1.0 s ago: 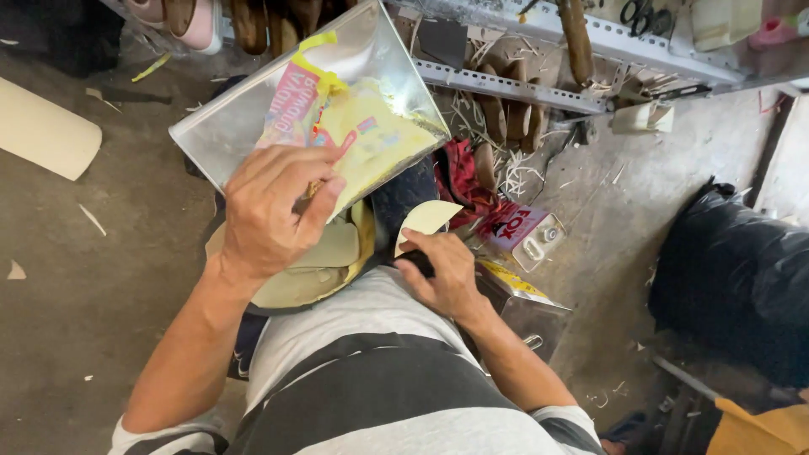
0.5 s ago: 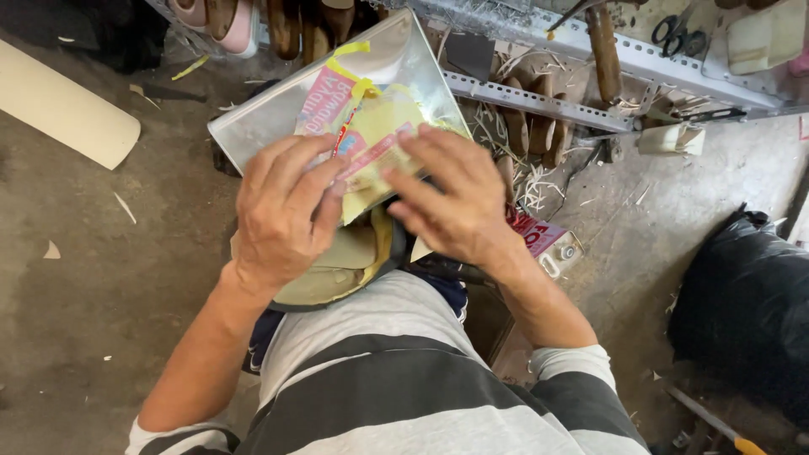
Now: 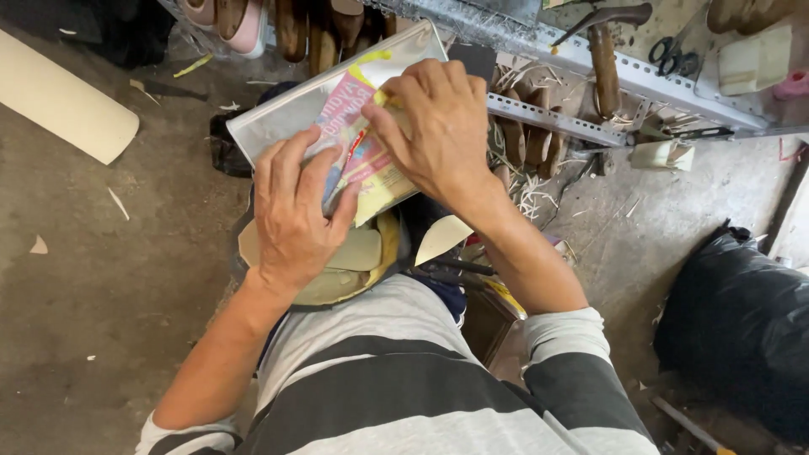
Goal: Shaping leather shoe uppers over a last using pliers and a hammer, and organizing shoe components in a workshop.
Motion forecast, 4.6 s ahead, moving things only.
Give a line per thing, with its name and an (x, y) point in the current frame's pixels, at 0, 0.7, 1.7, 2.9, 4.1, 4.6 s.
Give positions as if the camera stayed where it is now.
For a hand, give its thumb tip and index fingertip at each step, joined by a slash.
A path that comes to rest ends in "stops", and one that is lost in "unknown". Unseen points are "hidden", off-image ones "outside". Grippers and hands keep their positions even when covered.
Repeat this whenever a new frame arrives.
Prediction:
shiny rectangular metal tin: (344, 124) (351, 130) (340, 128) (342, 129) (342, 133) (316, 133)
pink and yellow printed plastic wrapper: (356, 133) (397, 154) (387, 156) (391, 157) (385, 161) (355, 155)
left hand: (354, 174)/(336, 154) (393, 219)/(390, 213) (383, 252)/(375, 199) (382, 204)/(377, 184) (284, 182)/(220, 130) (234, 152)/(210, 107)
right hand: (371, 104)/(397, 95) (461, 159)/(466, 164) (412, 221)/(411, 170) (442, 165)/(463, 135) (483, 167)/(471, 123) (376, 234)/(448, 165)

